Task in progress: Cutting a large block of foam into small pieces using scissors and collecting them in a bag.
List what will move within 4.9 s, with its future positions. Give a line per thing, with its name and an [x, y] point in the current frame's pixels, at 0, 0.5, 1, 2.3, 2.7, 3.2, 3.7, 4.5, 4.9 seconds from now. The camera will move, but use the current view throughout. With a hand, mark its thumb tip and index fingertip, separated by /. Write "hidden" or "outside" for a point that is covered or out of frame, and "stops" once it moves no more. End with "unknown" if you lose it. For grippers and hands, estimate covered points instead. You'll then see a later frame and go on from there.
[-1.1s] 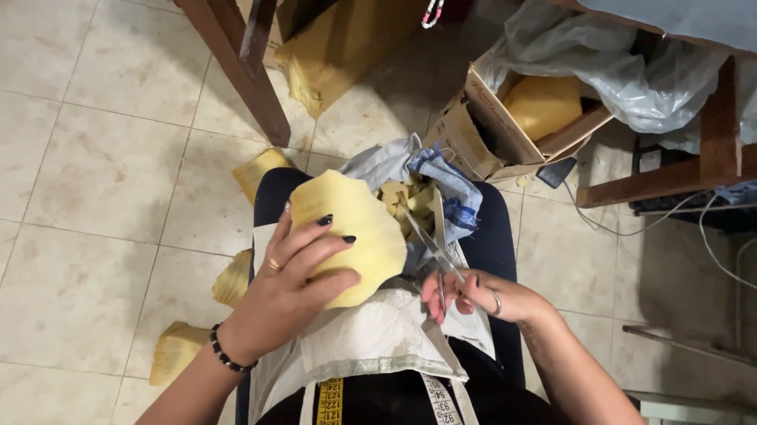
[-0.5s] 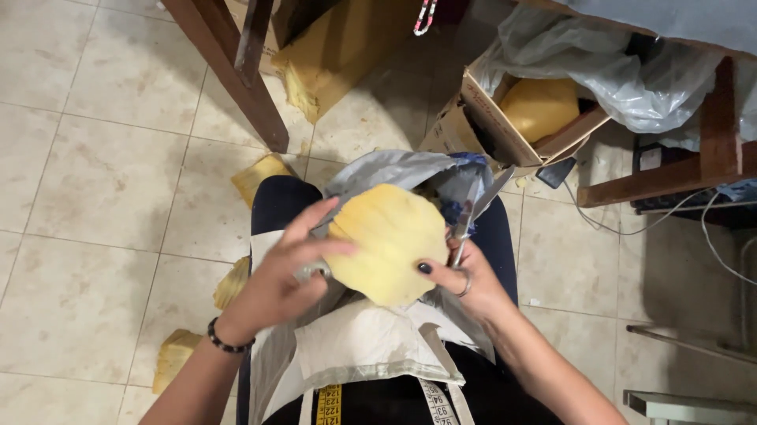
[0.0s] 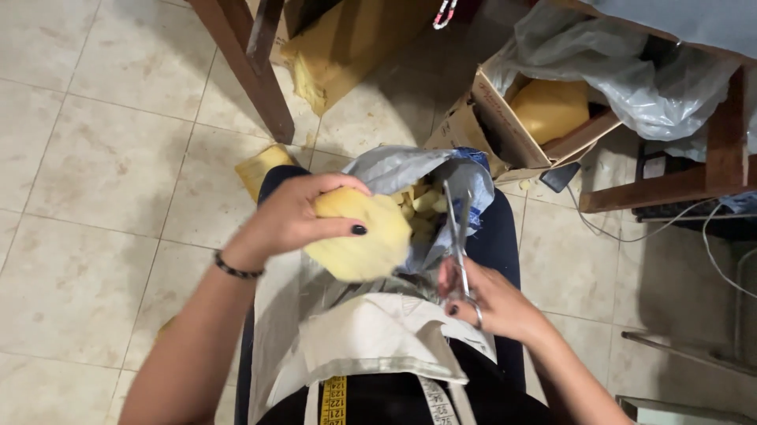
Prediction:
yellow foam block: [358, 234] [364, 260] [371, 263] [366, 264] [367, 265] [366, 265] [351, 273] [366, 265] [367, 269]
metal scissors: [459, 251] [416, 278] [425, 277] [429, 276] [420, 271] [431, 273] [421, 278] [419, 269] [428, 270]
left hand: [367, 237]/[369, 195] [371, 266]/[371, 224] [383, 260]/[380, 237] [384, 263]/[390, 238] [394, 261]/[390, 247] [386, 254]/[381, 224] [373, 280]/[379, 247] [382, 263]/[375, 228] [380, 278]/[389, 235]
right hand: [436, 308]/[439, 279] [408, 330]/[429, 296] [419, 314]/[440, 304] [430, 326]/[448, 290] [416, 313]/[441, 291] [431, 319]/[449, 305] [423, 324]/[439, 284] [415, 308]/[437, 295] [429, 324]/[449, 284]

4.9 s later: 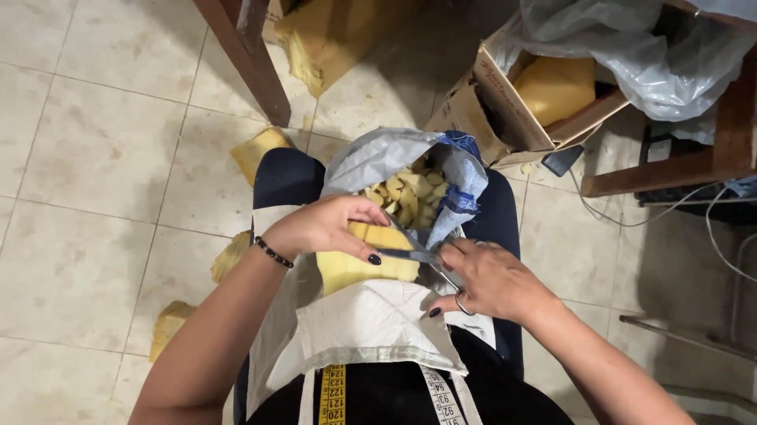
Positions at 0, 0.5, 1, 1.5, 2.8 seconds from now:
yellow foam block: [364, 256] [373, 254] [380, 256] [382, 250] [374, 250]
left hand: [377, 265]/[387, 221] [386, 241]/[376, 196] [397, 262]/[393, 224] [407, 247]/[397, 220] [388, 243]/[384, 213]
right hand: [428, 311]/[449, 271] [421, 288]/[442, 275] [430, 306]/[448, 257] [425, 290]/[447, 277] [422, 311]/[438, 282]

